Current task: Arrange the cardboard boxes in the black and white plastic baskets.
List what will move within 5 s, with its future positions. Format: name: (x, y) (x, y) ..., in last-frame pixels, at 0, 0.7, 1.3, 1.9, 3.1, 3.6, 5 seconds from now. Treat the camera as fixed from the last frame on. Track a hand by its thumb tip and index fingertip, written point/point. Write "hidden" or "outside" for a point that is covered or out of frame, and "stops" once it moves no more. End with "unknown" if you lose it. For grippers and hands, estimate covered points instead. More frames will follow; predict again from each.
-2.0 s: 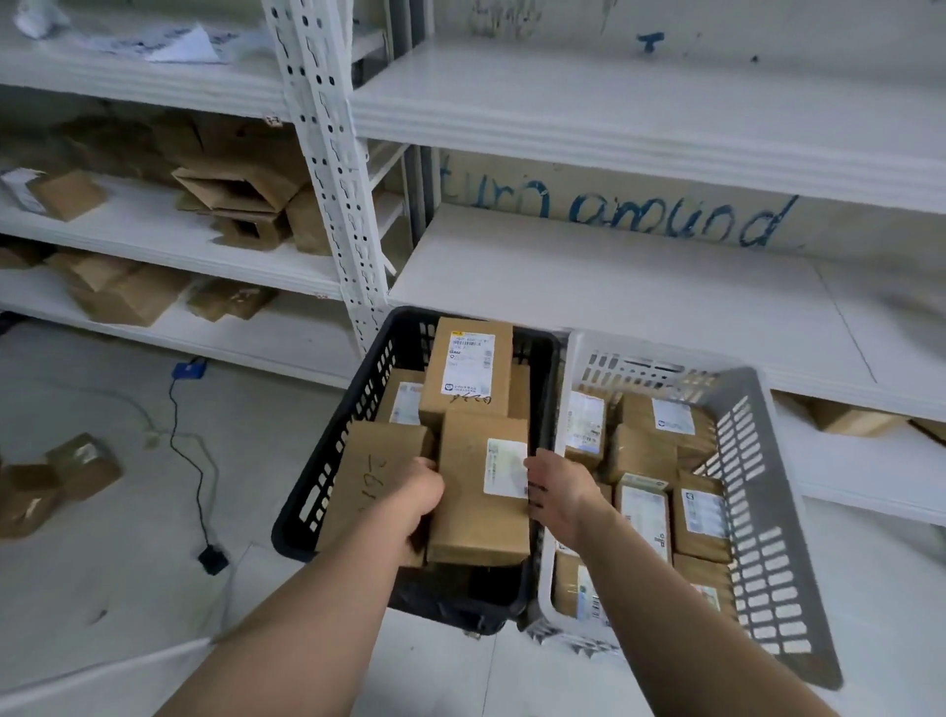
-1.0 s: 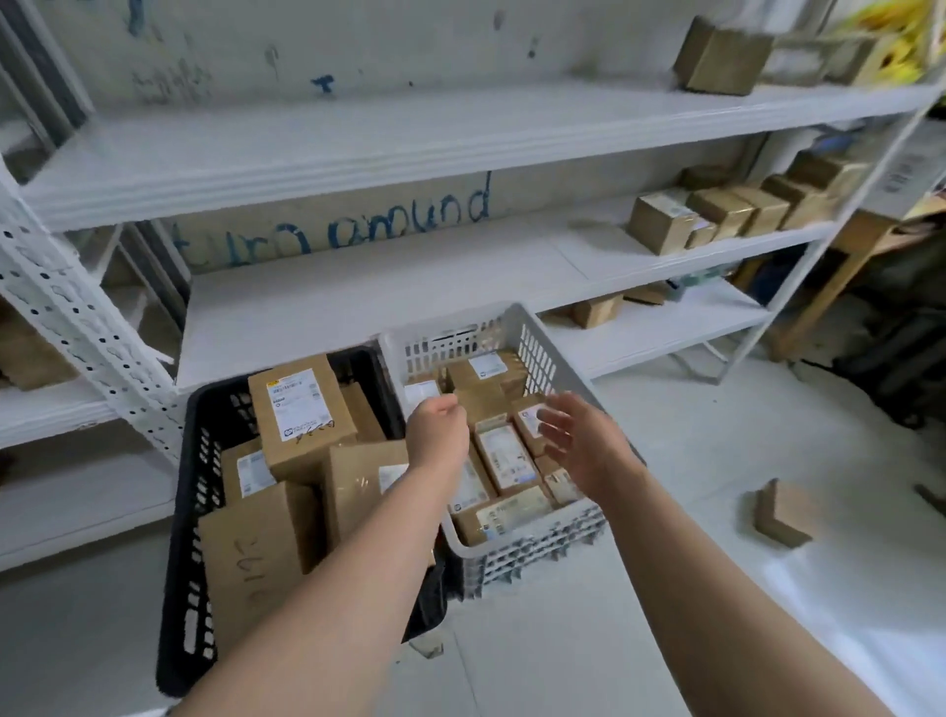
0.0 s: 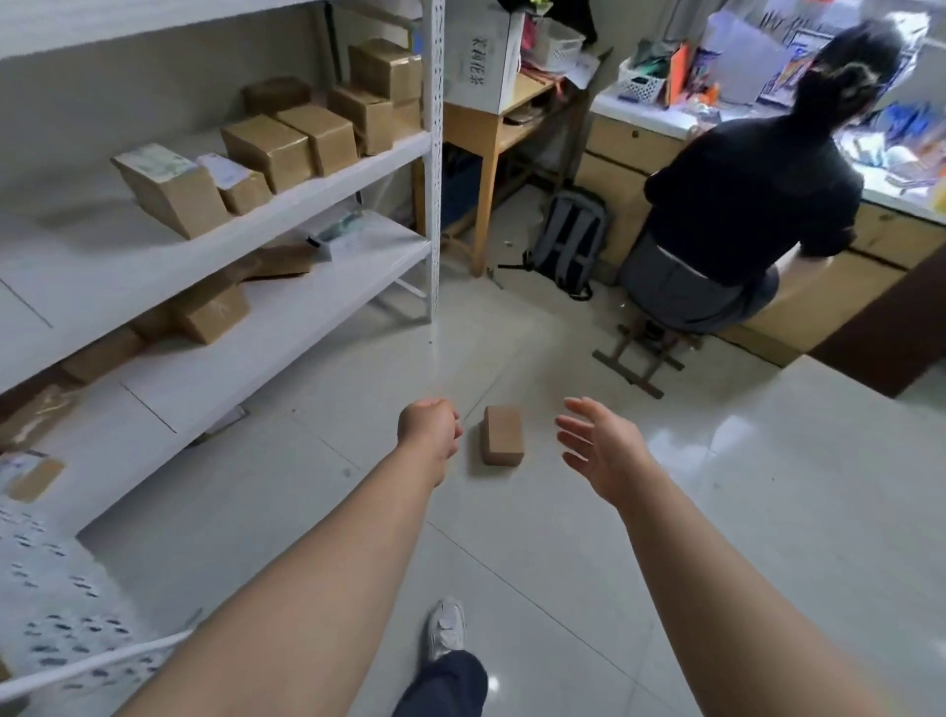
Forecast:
cardboard box with blue-striped white label: (503, 435) (503, 435) (504, 439) (482, 381) outside outside outside
left hand: (448, 414)/(457, 415) (494, 368)/(500, 362) (489, 418)/(496, 417) (470, 361)/(469, 357) outside outside outside
right hand: (577, 402)/(559, 404) (566, 356)/(559, 363) (526, 422)/(522, 431) (511, 357)/(503, 358) outside outside outside

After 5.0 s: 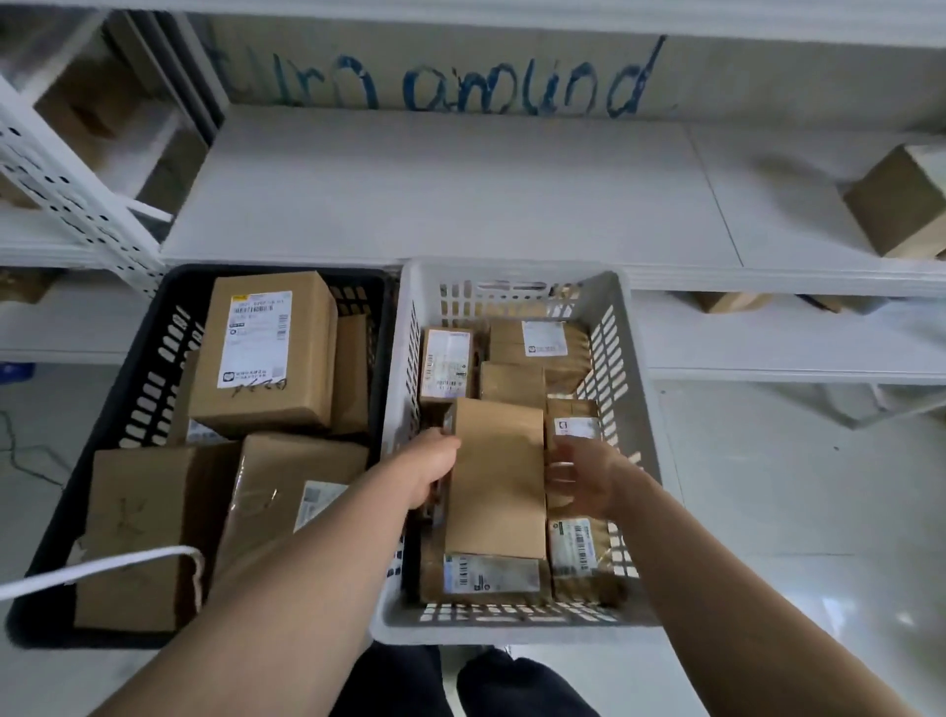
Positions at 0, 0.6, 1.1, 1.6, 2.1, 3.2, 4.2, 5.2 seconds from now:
taped cardboard box with greenish label: (288, 503) (288, 503) (288, 503) (288, 503) (288, 503) (288, 503) (266, 476) (592, 432)
cardboard box with blue-striped white label: (497, 478) (491, 496) (460, 454) (454, 458) (453, 465) (460, 457) (445, 457) (445, 457)
left hand: (461, 439)/(460, 444) (440, 476)/(453, 473) (445, 448)/(418, 422) (425, 439)/(427, 435) (432, 432)/(423, 424) (424, 390)/(425, 399) (144, 387)/(183, 396) (521, 380)/(514, 401)
right hand: (548, 450)/(534, 464) (530, 474)/(528, 486) (514, 428)/(487, 446) (492, 427)/(478, 444) (493, 416)/(487, 445) (473, 390)/(476, 403) (315, 428)/(301, 406) (643, 440)/(627, 399)

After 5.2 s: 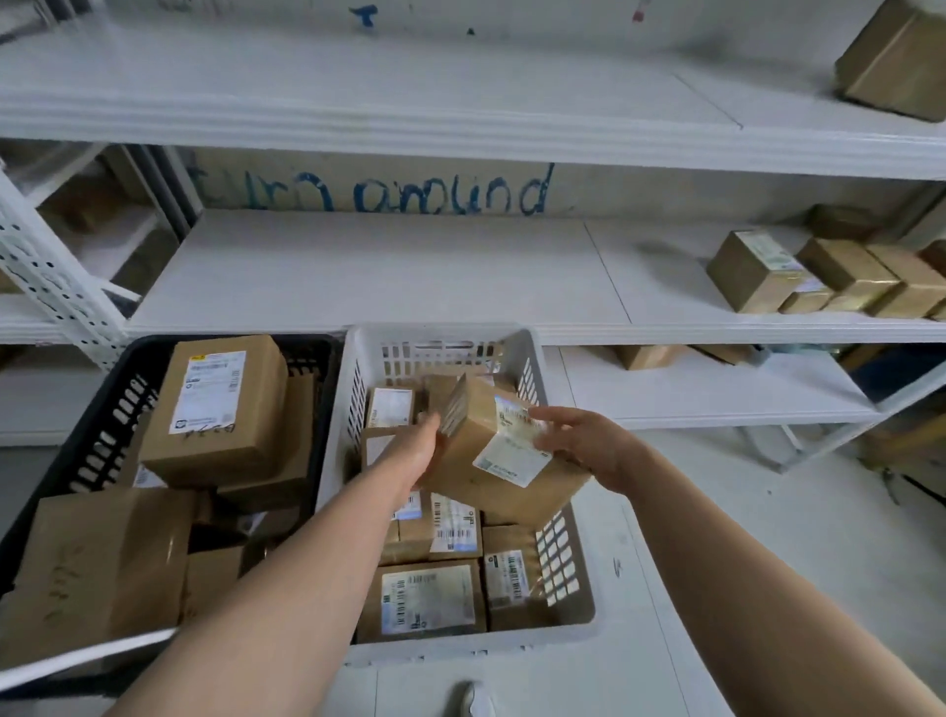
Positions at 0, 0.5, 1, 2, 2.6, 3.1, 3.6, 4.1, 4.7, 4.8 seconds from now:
taped cardboard box with greenish label: (503, 451) (491, 470) (477, 489) (469, 508) (477, 504) stops
cardboard box with yellow-cornered label and handwriting: (216, 405) (216, 405) (216, 405) (216, 405) (216, 405) (224, 404) (237, 355) (424, 332) (475, 374) (474, 376)
left hand: (438, 407)/(438, 431) (439, 458)/(444, 456) (413, 475)/(409, 455) (406, 529)/(382, 457) (308, 417)/(296, 407) (149, 416)/(135, 408) (147, 343)/(156, 340) (343, 295)/(354, 295) (433, 323)/(425, 332) (435, 334)/(420, 339)
right hand: (538, 450)/(527, 420) (529, 456)/(515, 441) (503, 465)/(497, 439) (493, 551)/(479, 460) (386, 428)/(384, 388) (282, 397)/(279, 398) (250, 364)/(248, 381) (442, 332)/(483, 328) (503, 367)/(517, 379) (506, 372)/(512, 384)

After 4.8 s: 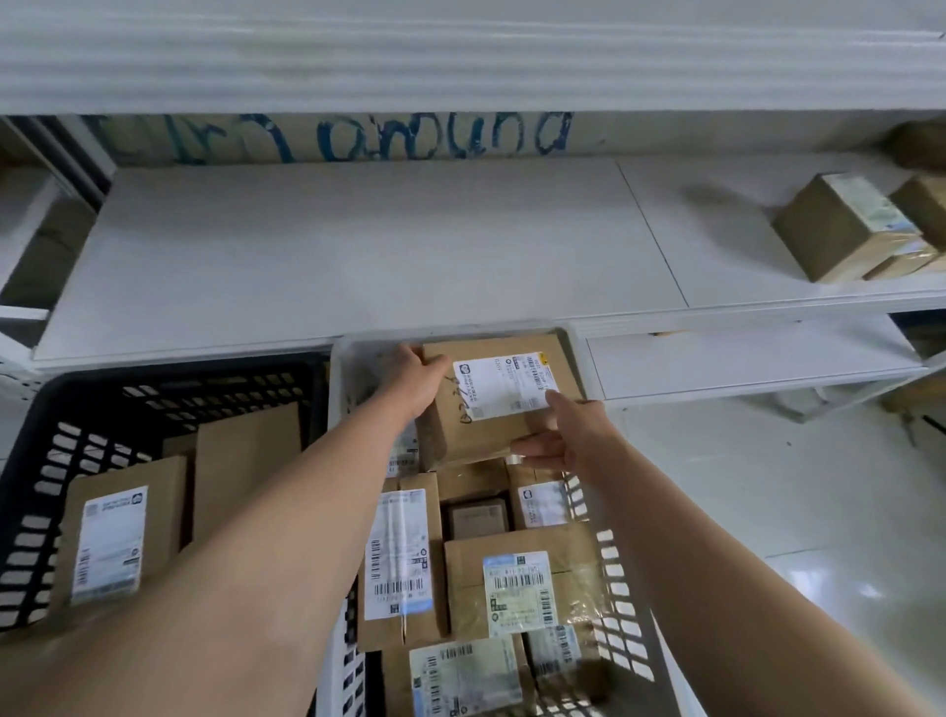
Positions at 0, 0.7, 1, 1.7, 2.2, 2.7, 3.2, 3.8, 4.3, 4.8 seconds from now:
plain cardboard box with yellow-cornered label: (245, 461) (245, 461) (245, 461) (245, 461) (237, 489) (186, 443) (132, 414) (42, 417) (47, 473) (147, 503)
left hand: (449, 357)/(429, 359) (445, 384)/(422, 355) (438, 379)/(410, 360) (109, 502)/(135, 493) (161, 509)/(184, 506) (118, 459)/(128, 458) (34, 412)/(65, 402) outside outside/(8, 488) (8, 570)/(47, 522)

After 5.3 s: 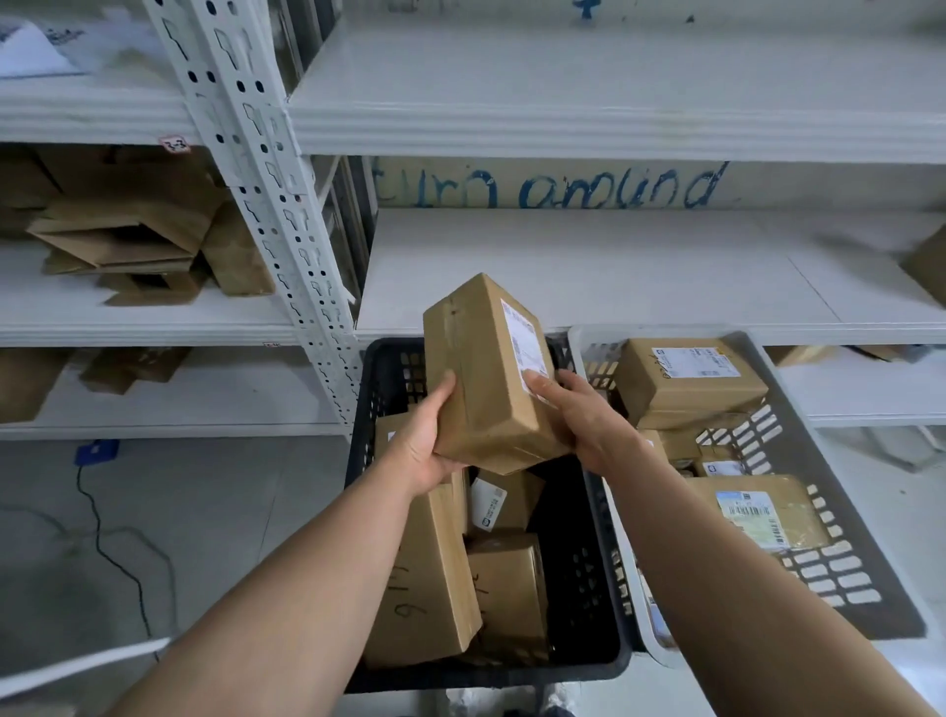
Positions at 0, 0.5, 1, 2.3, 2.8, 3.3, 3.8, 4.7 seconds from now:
plain cardboard box with yellow-cornered label: (492, 374) (501, 374) (453, 366) (442, 370) (441, 369) (492, 387) (491, 386) (525, 418)
small cardboard box with white label: (503, 501) (503, 501) (505, 488) (485, 496) (481, 489) stops
left hand: (460, 373)/(481, 393) (502, 368)/(473, 383) (451, 379)/(418, 362) (433, 388)/(418, 369) (429, 386)/(412, 364) (485, 378)/(458, 389) (457, 382)/(461, 391) (433, 442)/(431, 423)
right hand: (517, 373)/(530, 387) (539, 370)/(525, 365) (526, 460)/(520, 468) (514, 486)/(508, 461) (503, 474)/(506, 451) (534, 364)/(514, 379) (512, 371)/(517, 360) (507, 402)/(560, 380)

